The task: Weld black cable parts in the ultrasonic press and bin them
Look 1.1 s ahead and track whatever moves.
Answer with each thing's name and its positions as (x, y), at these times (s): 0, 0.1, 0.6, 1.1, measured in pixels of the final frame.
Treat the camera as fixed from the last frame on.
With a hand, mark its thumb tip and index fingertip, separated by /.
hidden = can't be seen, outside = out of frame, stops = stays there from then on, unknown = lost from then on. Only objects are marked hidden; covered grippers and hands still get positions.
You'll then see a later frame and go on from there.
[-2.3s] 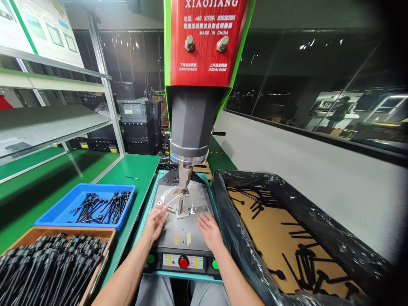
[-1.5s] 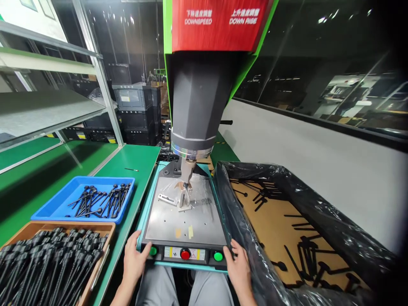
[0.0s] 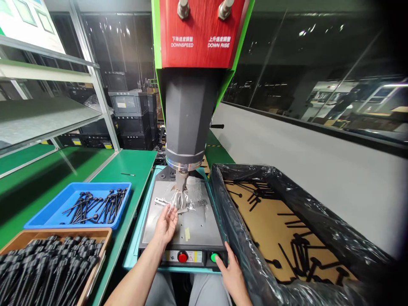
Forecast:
clear plastic film: (182, 197) (181, 198) (170, 201) (165, 199)
left hand: (168, 207)/(169, 206) (168, 206)/(166, 206) (166, 202)/(165, 203) (168, 197)/(167, 197)
right hand: (219, 254)/(224, 242) (218, 250)/(221, 240) (177, 215)/(176, 207) (180, 189)/(181, 185)

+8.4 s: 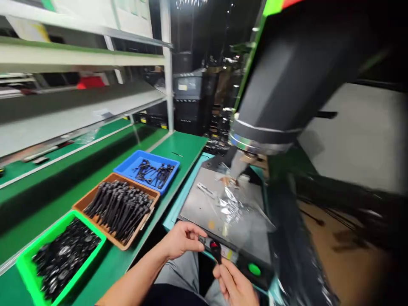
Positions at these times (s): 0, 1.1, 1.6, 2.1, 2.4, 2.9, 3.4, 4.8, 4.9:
clear plastic film: (235, 207) (235, 207) (235, 207) (235, 207) (240, 199) (252, 164) (243, 171) (227, 177) (227, 177)
black cable part with round head: (219, 259) (218, 258) (225, 255) (227, 238) (250, 224) (289, 175) (266, 210) (230, 186) (230, 186)
small black cap: (201, 240) (217, 246) hidden hidden hidden hidden hidden hidden hidden
left hand: (206, 250)/(206, 238) (215, 250)/(223, 246) (222, 250)/(229, 247) (212, 199)/(219, 205) (211, 193)/(211, 193) (218, 159)/(212, 159) (215, 166)/(210, 166) (211, 172)/(214, 168) (211, 171)/(214, 169)
right hand: (221, 268)/(213, 271) (219, 260)/(214, 266) (224, 250)/(216, 249) (223, 235)/(221, 226) (245, 221)/(243, 215) (281, 168)/(282, 165) (273, 192)/(269, 193) (231, 181)/(233, 176) (233, 180)/(233, 175)

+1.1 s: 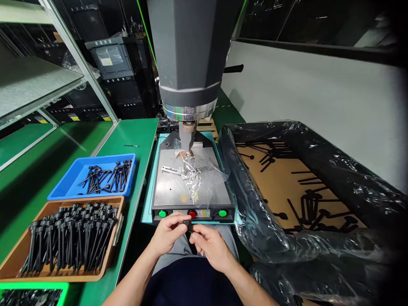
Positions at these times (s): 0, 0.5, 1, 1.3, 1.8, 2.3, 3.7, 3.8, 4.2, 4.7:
clear plastic film: (196, 174) (196, 174) (196, 174) (197, 168) (196, 134) (192, 143) (180, 154) (180, 154) (180, 157) (180, 163)
black cable part with round head: (191, 231) (197, 224) (196, 207) (209, 186) (224, 133) (217, 169) (185, 161) stops
left hand: (186, 227)/(192, 219) (193, 222)/(198, 215) (174, 181)/(182, 183) (172, 175)/(172, 175) (165, 141)/(160, 142) (165, 148)/(161, 150) (164, 155)/(166, 151) (164, 155)/(166, 151) (163, 157)/(165, 153) (159, 164)/(159, 160)
right hand: (191, 233)/(190, 239) (195, 220)/(189, 222) (191, 207)/(189, 200) (205, 185)/(202, 181) (217, 129)/(217, 127) (217, 152)/(216, 153) (184, 156)/(186, 150) (185, 156)/(185, 150) (185, 154)/(185, 152) (202, 160)/(197, 160)

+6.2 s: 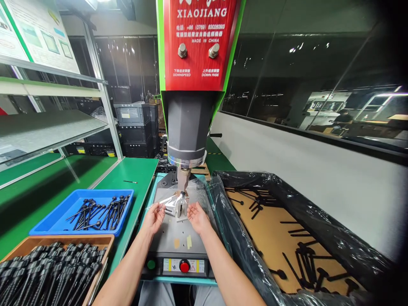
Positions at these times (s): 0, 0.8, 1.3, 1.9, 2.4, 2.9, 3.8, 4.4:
clear plastic film: (176, 203) (184, 200) (184, 200) (184, 200) (184, 200) (184, 200) (171, 202) (167, 202)
left hand: (159, 204)/(158, 203) (163, 220)/(163, 220) (150, 258)/(141, 249) (151, 260)/(143, 247) (164, 240)/(163, 237) (175, 208)/(179, 209) (170, 198)/(168, 199) (170, 197)/(169, 197)
right hand: (196, 201)/(193, 205) (200, 209)/(196, 214) (219, 262)/(229, 253) (220, 266)/(229, 253) (219, 265)/(229, 252) (223, 265)/(228, 255) (181, 203)/(180, 198) (183, 193)/(183, 191)

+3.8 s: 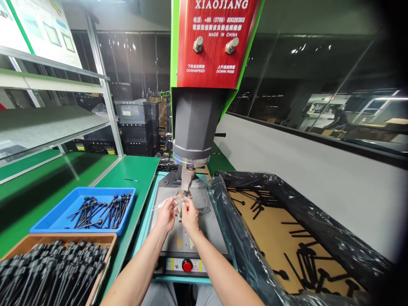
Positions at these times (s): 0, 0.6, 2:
clear plastic film: (175, 201) (171, 202) (184, 201)
black cable part with round head: (186, 196) (183, 200) (197, 235)
left hand: (173, 198)/(171, 199) (174, 196)/(172, 197) (193, 249)/(191, 251)
right hand: (184, 203)/(183, 197) (186, 192)/(186, 190) (190, 239)/(193, 228)

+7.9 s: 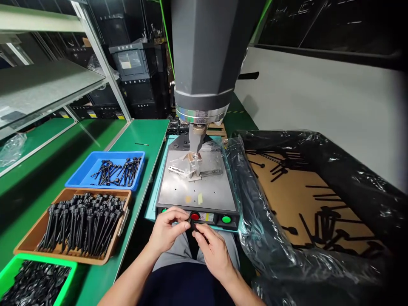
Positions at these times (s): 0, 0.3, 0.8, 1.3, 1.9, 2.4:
black cable part with round head: (194, 229) (195, 228) (204, 229) (210, 206) (195, 194) (196, 171)
left hand: (189, 224)/(188, 221) (190, 223)/(189, 221) (197, 219)/(201, 213) (191, 178)/(195, 179) (183, 172)/(184, 171) (185, 170)/(184, 169)
right hand: (196, 232)/(190, 228) (196, 232)/(190, 230) (207, 219)/(197, 213) (210, 193)/(210, 190) (193, 184)/(191, 180) (193, 171)/(194, 165)

